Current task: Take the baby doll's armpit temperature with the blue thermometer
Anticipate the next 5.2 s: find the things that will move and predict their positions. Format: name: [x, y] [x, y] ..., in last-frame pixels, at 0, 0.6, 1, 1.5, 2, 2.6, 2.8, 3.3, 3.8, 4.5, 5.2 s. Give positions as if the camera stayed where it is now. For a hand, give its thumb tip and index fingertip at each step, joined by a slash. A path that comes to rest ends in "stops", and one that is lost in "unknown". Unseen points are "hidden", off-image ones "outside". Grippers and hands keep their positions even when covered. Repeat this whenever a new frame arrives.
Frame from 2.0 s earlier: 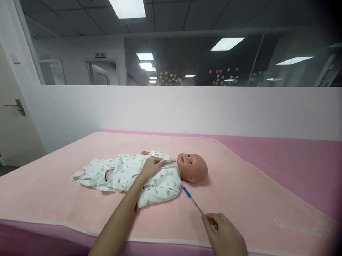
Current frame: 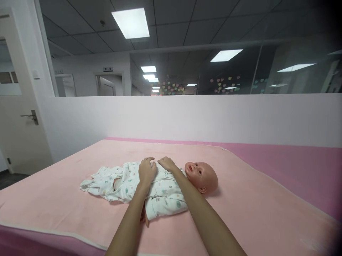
left hand: [154, 162]/[156, 159] [157, 164]/[157, 169] [158, 165]/[156, 170] [158, 165]/[158, 164] [158, 165]/[158, 169] stops
right hand: [159, 162]/[161, 167] [160, 164]/[161, 167] [196, 149]/[194, 152] [204, 163]/[200, 167] [203, 166]/[195, 160] [201, 166]/[195, 165] [202, 165]/[195, 161] [202, 165]/[195, 165] stops

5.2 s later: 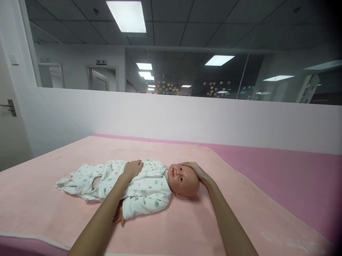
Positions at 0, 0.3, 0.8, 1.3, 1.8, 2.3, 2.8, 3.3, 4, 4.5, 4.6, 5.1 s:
blue-capped thermometer: hidden hidden hidden hidden hidden hidden hidden hidden [162, 174] [193, 218] [192, 214] [192, 214]
left hand: [142, 163]/[142, 168] [142, 163]/[142, 168] [142, 163]/[142, 167] [142, 163]/[142, 167] [142, 161]/[144, 163] [146, 162]/[149, 159] [155, 177]/[156, 171] [150, 163]/[155, 164] [152, 166]/[155, 167] [151, 167]/[154, 163] [150, 162]/[151, 153] [158, 169]/[164, 169]
right hand: [183, 163]/[178, 163] [183, 163]/[178, 165] [184, 163]/[179, 163] [183, 163]/[178, 164] [183, 163]/[178, 164] [183, 163]/[179, 166] [185, 162]/[181, 163] [168, 166]/[166, 169] [176, 178]/[173, 183] [195, 228]/[196, 231] [187, 210]/[185, 211] [164, 178]/[159, 175]

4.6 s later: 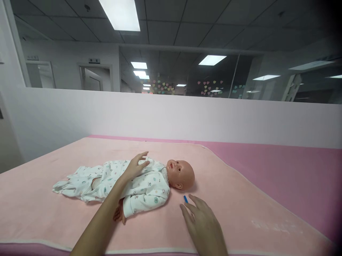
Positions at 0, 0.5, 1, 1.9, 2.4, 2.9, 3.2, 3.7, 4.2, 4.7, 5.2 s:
blue-capped thermometer: [190, 208] [190, 208] [190, 208] [190, 208] [190, 208] [156, 165] [144, 166] [188, 205] stops
left hand: [149, 162]/[149, 152] [156, 168]/[161, 168] [156, 172]/[160, 173] [158, 170]/[161, 171] [158, 170]/[161, 171] [157, 169]/[160, 170] [158, 169]/[161, 170] [158, 169]/[161, 170] [156, 169]/[160, 170] [157, 168]/[160, 168] [156, 171]/[160, 169]
right hand: [184, 205]/[182, 206] [162, 176]/[157, 173] [161, 179]/[156, 176] [160, 174]/[156, 169] [201, 233]/[198, 227] [179, 167]/[171, 170] [169, 165]/[161, 167] [195, 212]/[197, 222] [159, 175]/[154, 169] [160, 172]/[154, 170] [161, 173]/[154, 168]

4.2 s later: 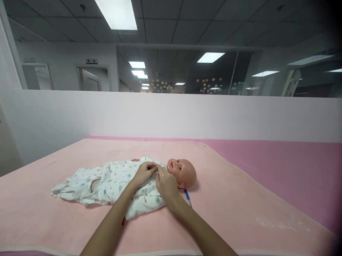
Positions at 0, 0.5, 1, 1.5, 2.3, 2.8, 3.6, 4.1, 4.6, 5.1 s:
left hand: [157, 168]/[161, 169] [157, 167]/[161, 167] [156, 170]/[160, 167] [156, 168]/[161, 167] [156, 168]/[160, 169] [156, 168]/[161, 167] [155, 167]/[159, 162] [155, 172]/[161, 167] [153, 171]/[155, 169] [154, 169]/[158, 161]

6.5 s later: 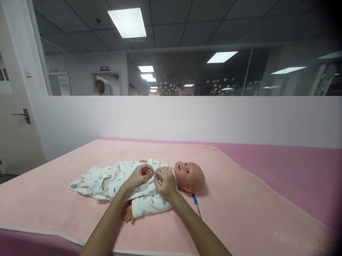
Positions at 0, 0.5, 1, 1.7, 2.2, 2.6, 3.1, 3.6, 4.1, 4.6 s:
left hand: [152, 177]/[154, 172] [152, 177]/[153, 169] [153, 173]/[153, 166] [153, 174]/[155, 166] [152, 172]/[154, 164] [153, 173]/[155, 165] [153, 172]/[156, 164] [153, 173]/[154, 163] stops
right hand: [157, 178]/[156, 180] [158, 178]/[155, 179] [157, 175]/[154, 176] [158, 176]/[152, 175] [155, 176]/[152, 174] [156, 171]/[154, 173] [158, 171]/[154, 170] [157, 171]/[155, 171] [154, 176]/[152, 172] [154, 176]/[151, 170]

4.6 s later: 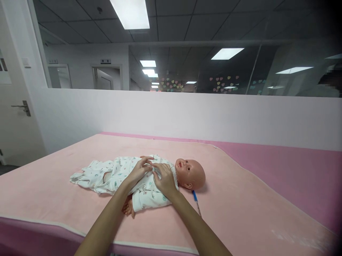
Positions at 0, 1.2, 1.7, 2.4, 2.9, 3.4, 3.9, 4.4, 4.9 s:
left hand: [152, 168]/[154, 159] [144, 171]/[151, 159] [145, 175]/[151, 168] [144, 169]/[146, 161] [144, 166]/[147, 163] [144, 173]/[148, 162] [143, 174]/[148, 161] [143, 174]/[147, 164] [144, 170]/[148, 163]
right hand: [155, 172]/[152, 166] [147, 171]/[147, 169] [148, 174]/[147, 173] [147, 176]/[143, 176] [145, 172]/[143, 171] [147, 171]/[141, 169] [150, 171]/[146, 173] [150, 172]/[146, 174] [147, 174]/[145, 172]

